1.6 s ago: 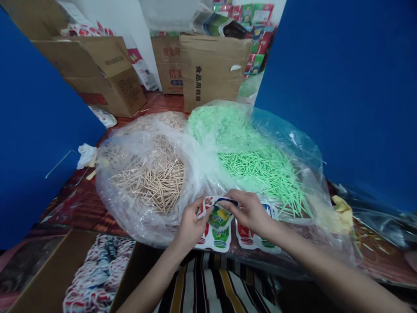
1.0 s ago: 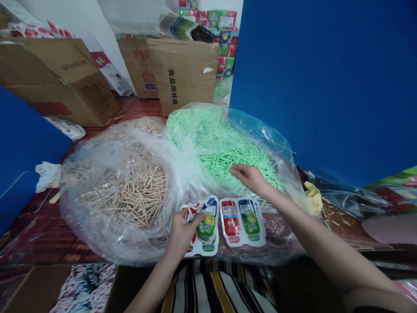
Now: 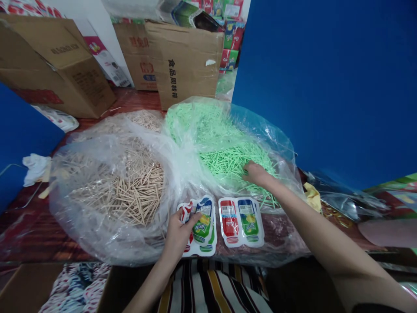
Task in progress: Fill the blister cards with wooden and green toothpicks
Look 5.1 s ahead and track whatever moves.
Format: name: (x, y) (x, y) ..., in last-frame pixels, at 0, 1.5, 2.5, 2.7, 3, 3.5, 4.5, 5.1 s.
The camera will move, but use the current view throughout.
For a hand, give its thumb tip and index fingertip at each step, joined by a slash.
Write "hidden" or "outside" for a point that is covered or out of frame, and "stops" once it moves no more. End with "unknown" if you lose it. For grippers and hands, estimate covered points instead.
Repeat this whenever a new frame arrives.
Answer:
red and green soda-print pack: (197, 219) (203, 215) (198, 216) (198, 216) (201, 214) (203, 218) (213, 221) (239, 222)
red and green soda-print pack: (199, 243) (199, 243) (199, 243) (199, 243) (199, 243) (199, 243) (199, 243) (196, 231)
bunch of green toothpicks: (247, 168) (231, 163) hidden hidden hidden hidden hidden hidden
left hand: (203, 213)/(200, 208) (206, 209)/(204, 204) (199, 206)/(201, 205) (197, 207)/(199, 205) (198, 207)/(198, 206) (205, 213)/(201, 207) (211, 224)/(208, 217) (189, 217)/(182, 218)
right hand: (244, 177)/(245, 175) (228, 162)/(223, 164) (205, 207)/(193, 189) (205, 213)/(199, 185) (206, 214)/(203, 199) (213, 222)/(212, 205) (221, 227)/(219, 222) (244, 219)/(256, 202)

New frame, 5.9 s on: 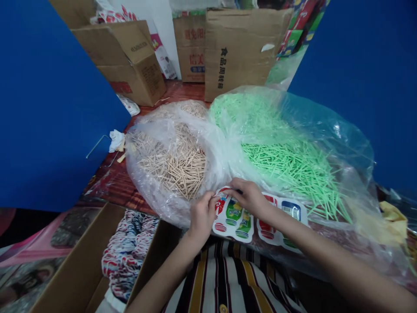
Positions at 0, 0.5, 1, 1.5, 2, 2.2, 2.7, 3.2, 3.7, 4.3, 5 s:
red and green soda-print pack: (233, 216) (229, 210) (237, 215) (244, 217) (238, 217) (236, 216) (238, 225) (228, 222) (223, 220) (218, 215) (212, 205)
left hand: (217, 198)/(220, 200) (216, 196)/(216, 196) (229, 202)/(225, 199) (235, 203)/(229, 198) (229, 204)/(224, 198) (225, 202)/(221, 197) (224, 206)/(221, 211) (214, 207)/(213, 212) (210, 204)/(209, 209) (204, 199)/(203, 204) (197, 194)/(197, 199)
right hand: (226, 191)/(226, 193) (221, 190)/(226, 194) (230, 194)/(233, 195) (234, 195)/(239, 196) (231, 196)/(231, 192) (228, 196)/(226, 187) (208, 164)/(207, 165) (195, 169)/(195, 168) (194, 168)/(195, 171) (192, 167)/(194, 168) (186, 170)/(193, 171)

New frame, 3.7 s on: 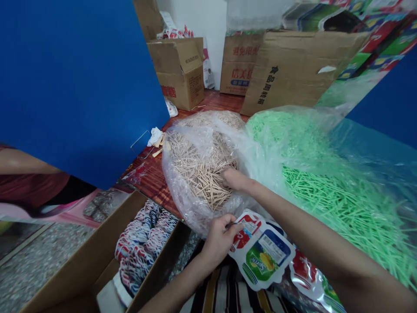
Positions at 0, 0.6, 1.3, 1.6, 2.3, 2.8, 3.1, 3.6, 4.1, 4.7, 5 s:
red and green soda-print pack: (258, 248) (254, 241) (246, 227) (239, 219) (240, 218) (244, 218) (244, 222) (249, 225) (249, 213) (252, 219) (251, 223)
bunch of wooden toothpicks: hidden (230, 174) (227, 175) (229, 172) (239, 179) (237, 189) hidden hidden hidden (255, 235) (252, 236)
left hand: (243, 224)/(240, 230) (238, 217)/(234, 222) (230, 210)/(228, 215) (225, 205)/(223, 209) (226, 203)/(225, 205) (230, 204)/(229, 205) (230, 205)/(228, 204) (236, 209)/(233, 208) (246, 219)/(243, 218) (235, 224)/(246, 227) (235, 227)/(246, 227)
right hand: (224, 179)/(223, 182) (223, 178)/(224, 179) (217, 180)/(223, 182) (221, 172)/(224, 178) (235, 180)/(228, 183) (239, 185)/(230, 177) (243, 201)/(229, 187) (245, 211)/(240, 204) (247, 215)/(245, 207) (275, 244)/(267, 241) (275, 246)/(264, 241)

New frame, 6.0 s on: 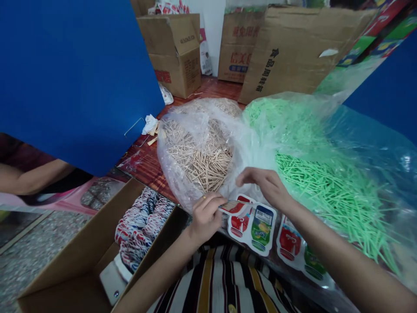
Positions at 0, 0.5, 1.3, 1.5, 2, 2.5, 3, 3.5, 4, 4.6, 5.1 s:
red and green soda-print pack: (233, 208) (231, 196) (242, 203) (242, 204) (243, 202) (244, 200) (256, 211) (259, 214) (264, 219) stops
left hand: (220, 206)/(230, 205) (223, 195)/(221, 189) (237, 200)/(235, 195) (238, 200)/(235, 195) (240, 201)/(236, 198) (249, 198)/(242, 191) (262, 206)/(255, 203) (265, 210)/(260, 207) (271, 214)/(263, 209) stops
right hand: (246, 175)/(236, 183) (222, 167)/(221, 170) (255, 183)/(262, 166) (253, 186)/(256, 174) (246, 200)/(237, 188) (255, 190)/(254, 193) (266, 197)/(266, 202) (308, 183)/(300, 181) (300, 185)/(297, 176) (300, 178)/(296, 176) (315, 176)/(329, 184)

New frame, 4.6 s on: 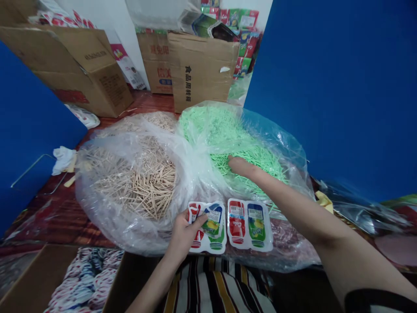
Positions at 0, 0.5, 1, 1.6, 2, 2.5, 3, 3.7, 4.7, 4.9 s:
red and green soda-print pack: (206, 219) (206, 220) (207, 221) (208, 221) (208, 222) (208, 222) (211, 222) (219, 220) (207, 214) (207, 217)
bunch of green toothpicks: hidden hidden (246, 167) (247, 167) (251, 166) (259, 166) (267, 164) (232, 196) hidden hidden
left hand: (208, 215)/(206, 212) (207, 216)/(206, 213) (209, 216)/(208, 213) (211, 215)/(210, 213) (212, 217)/(210, 214) (212, 215)/(212, 214) (218, 216)/(216, 213) (223, 214)/(220, 205) (213, 213)/(207, 207) (209, 209)/(206, 207)
right hand: (234, 169)/(231, 168) (239, 164)/(249, 167) (237, 168)/(238, 170) (243, 166)/(241, 166) (246, 164)/(240, 166) (264, 155)/(259, 158) (269, 155)/(267, 158) (230, 192)/(223, 196) (217, 217)/(211, 204) (214, 218)/(209, 201)

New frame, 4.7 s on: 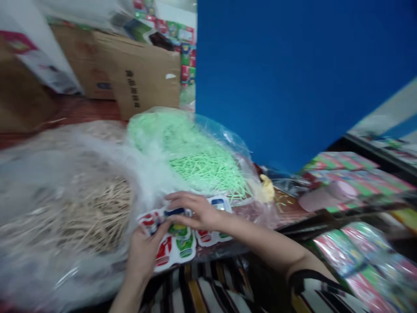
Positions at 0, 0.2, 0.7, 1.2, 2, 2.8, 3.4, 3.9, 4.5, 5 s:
red and green soda-print pack: (166, 223) (169, 226) (172, 219) (199, 228) (212, 226) stops
red and green soda-print pack: (174, 249) (174, 249) (174, 249) (174, 249) (168, 238) (156, 238) (144, 253) (150, 258) (143, 259) (140, 261)
left hand: (172, 221)/(167, 216) (167, 218)/(167, 216) (161, 221)/(163, 217) (192, 226)/(192, 223) (150, 234)/(148, 241) (146, 226)/(147, 229) (136, 235)/(137, 241) (135, 244)/(134, 254) (126, 245)/(128, 255) (119, 245)/(121, 247)
right hand: (172, 224)/(166, 213) (171, 225)/(164, 210) (173, 220)/(174, 211) (202, 226)/(204, 199) (181, 216)/(177, 211) (160, 215)/(153, 215) (129, 222)/(134, 224) (109, 220)/(110, 215) (105, 208)/(108, 206) (97, 211)/(101, 208)

